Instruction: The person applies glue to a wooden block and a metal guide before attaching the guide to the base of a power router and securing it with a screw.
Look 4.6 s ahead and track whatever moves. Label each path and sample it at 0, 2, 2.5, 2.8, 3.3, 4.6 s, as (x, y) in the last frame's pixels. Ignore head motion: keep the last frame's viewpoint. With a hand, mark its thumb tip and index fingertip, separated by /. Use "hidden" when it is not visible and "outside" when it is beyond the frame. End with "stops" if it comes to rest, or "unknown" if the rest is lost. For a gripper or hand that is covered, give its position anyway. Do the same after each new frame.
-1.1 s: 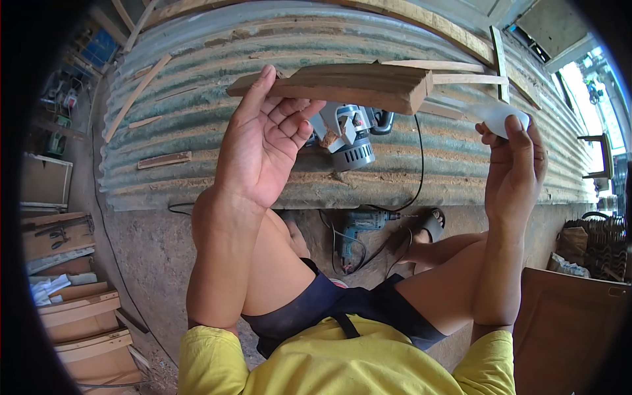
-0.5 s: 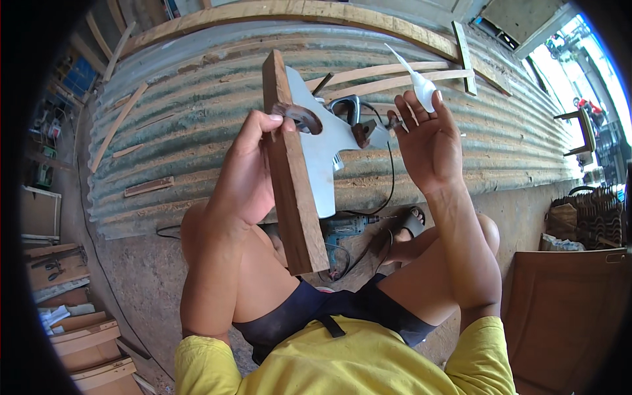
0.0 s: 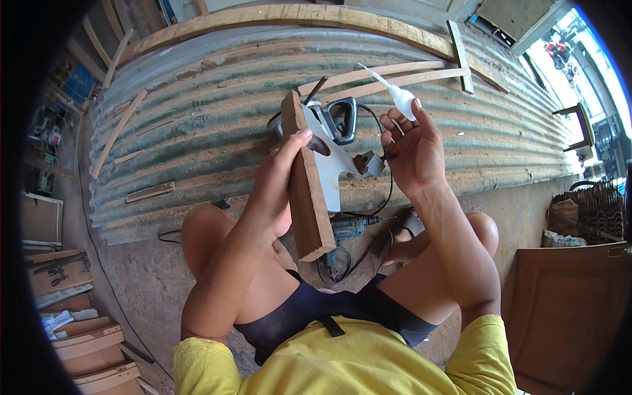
gray metal router guide with wooden block: (318, 166) (262, 163) stops
white plastic glue bottle: (403, 101) (425, 145) stops
left hand: (307, 130)/(321, 141) (208, 125)/(233, 143) (206, 126)/(237, 138) (210, 125)/(237, 140) (206, 127)/(239, 136) (198, 130)/(238, 124)
right hand: (419, 103)/(402, 104) (434, 145)/(428, 136) (430, 147)/(424, 137) (432, 148)/(425, 139) (435, 147)/(426, 140) (430, 151)/(423, 142)

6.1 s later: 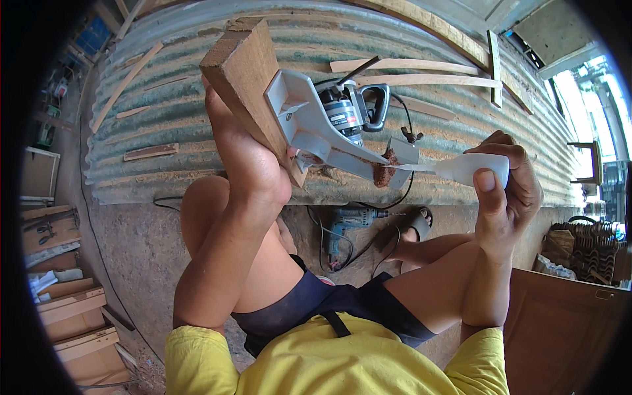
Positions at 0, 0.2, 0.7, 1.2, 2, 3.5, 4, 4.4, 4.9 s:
white plastic glue bottle: (471, 169) (468, 170) (486, 171) (490, 170) (493, 172) (489, 180) stops
left hand: (214, 90)/(272, 78) (215, 89)/(275, 81) (228, 85)/(268, 96) (234, 84)/(267, 98) (230, 86)/(267, 105) (234, 79)/(283, 86) stops
right hand: (480, 174)/(472, 158) (478, 173)/(471, 160) (495, 177)/(486, 158) (499, 176)/(492, 159) (500, 176)/(492, 155) (497, 186)/(487, 162) stops

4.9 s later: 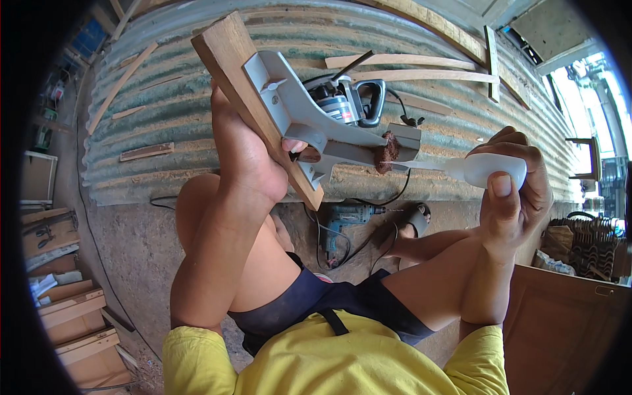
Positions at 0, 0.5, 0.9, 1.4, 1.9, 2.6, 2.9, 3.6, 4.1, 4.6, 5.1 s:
gray metal router guide with wooden block: (294, 129) (294, 130) (323, 159) (329, 169) (331, 171) (332, 170) stops
white plastic glue bottle: (485, 171) (490, 161) (533, 138) (511, 146) (509, 148) (514, 151) (509, 152) (507, 155) (510, 153) stops
left hand: (225, 79)/(276, 78) (217, 76)/(280, 78) (278, 67)/(303, 95) (299, 85)/(310, 110) (305, 81)/(317, 111) (305, 80)/(317, 110) (307, 81)/(319, 109) (305, 81)/(322, 113) (307, 81)/(323, 112) (306, 79)/(323, 112) (297, 79)/(324, 112)
right hand: (497, 179)/(486, 155) (504, 168)/(492, 145) (552, 149)/(539, 131) (528, 159)/(514, 135) (527, 156)/(512, 141) (531, 158)/(516, 141) (525, 164)/(514, 137) (515, 172)/(509, 137) (522, 169)/(518, 137) (521, 170)/(514, 137) (529, 162)/(521, 138)

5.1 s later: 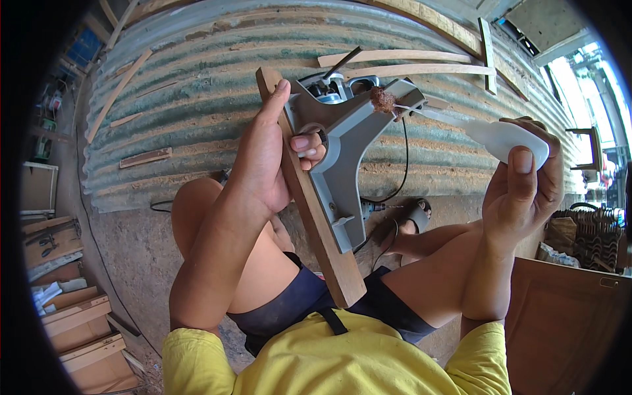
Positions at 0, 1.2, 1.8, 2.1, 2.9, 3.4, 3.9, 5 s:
gray metal router guide with wooden block: (327, 166) (328, 167) (317, 169) (314, 170) (295, 128) (261, 100) (248, 134) (282, 131)
white plastic glue bottle: (508, 141) (485, 143) (517, 140) (522, 146) (549, 156) (543, 148) (509, 170) (442, 210)
left hand: (284, 79)/(312, 111) (274, 83)/(307, 115) (271, 80)/(306, 113) (277, 77)/(309, 111) (237, 71)/(270, 68) (180, 67)/(220, 53) (115, 100)/(161, 86) (131, 84)/(189, 67)
right hand: (522, 150)/(514, 126) (481, 150)/(492, 120) (533, 155)/(523, 122) (540, 162)/(527, 128) (572, 171)/(553, 136) (567, 160)/(549, 131) (542, 186)/(505, 146) (462, 240)/(437, 183)

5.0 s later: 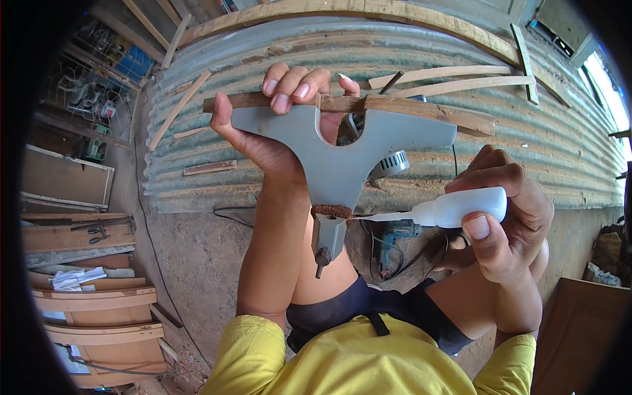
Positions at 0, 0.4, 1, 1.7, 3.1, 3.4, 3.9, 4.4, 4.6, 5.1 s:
gray metal router guide with wooden block: (340, 148) (348, 154) (345, 166) (340, 164) (347, 148) (337, 141) (308, 136) (272, 160) (260, 174) (269, 174)
white plastic glue bottle: (460, 207) (503, 184) (465, 199) (449, 201) (467, 166) (477, 161) (509, 150) (552, 139) (526, 101) (535, 90)
left hand: (215, 105)/(262, 96) (211, 127)/(286, 112) (271, 207)/(342, 143) (244, 199)/(330, 137) (342, 104)/(354, 113) (339, 66)/(346, 109) (283, 74)/(295, 92) (226, 135)/(240, 144) (244, 142)/(252, 149) (248, 169)/(256, 166)
right hand: (472, 229)/(460, 187) (513, 194)/(496, 167) (471, 204)/(465, 187) (450, 205)/(446, 192) (475, 161)/(468, 160) (488, 154)/(478, 155) (527, 146)/(511, 143) (568, 138)/(555, 125) (559, 112)/(544, 101) (549, 95)/(538, 89)

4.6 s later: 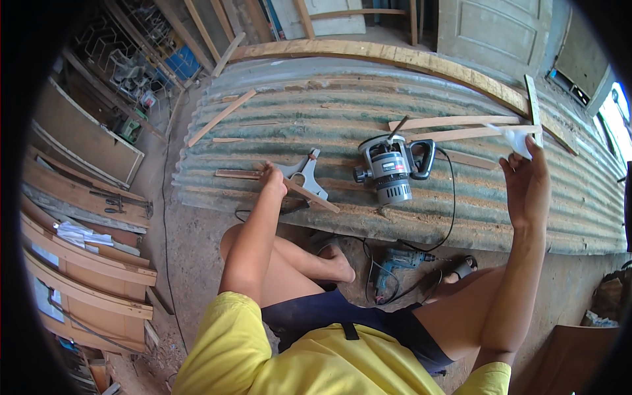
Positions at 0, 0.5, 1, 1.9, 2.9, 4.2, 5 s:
gray metal router guide with wooden block: (300, 185) (308, 188) (311, 182) (315, 188) (308, 183) (322, 186) (322, 186)
white plastic glue bottle: (518, 142) (523, 131) (528, 133) (557, 172) (484, 314) hidden hidden
left hand: (293, 154)/(298, 162) (291, 178)/(298, 177) (291, 177)/(299, 174) (293, 178)/(279, 187) (292, 155)/(275, 157) (309, 115)/(305, 104) (429, 144)/(435, 127)
right hand: (545, 149)/(535, 142) (535, 134)/(526, 130) (537, 135)/(527, 129) (565, 159)/(556, 148) (480, 319)/(486, 318) (566, 225)/(558, 229) (443, 165)/(451, 147)

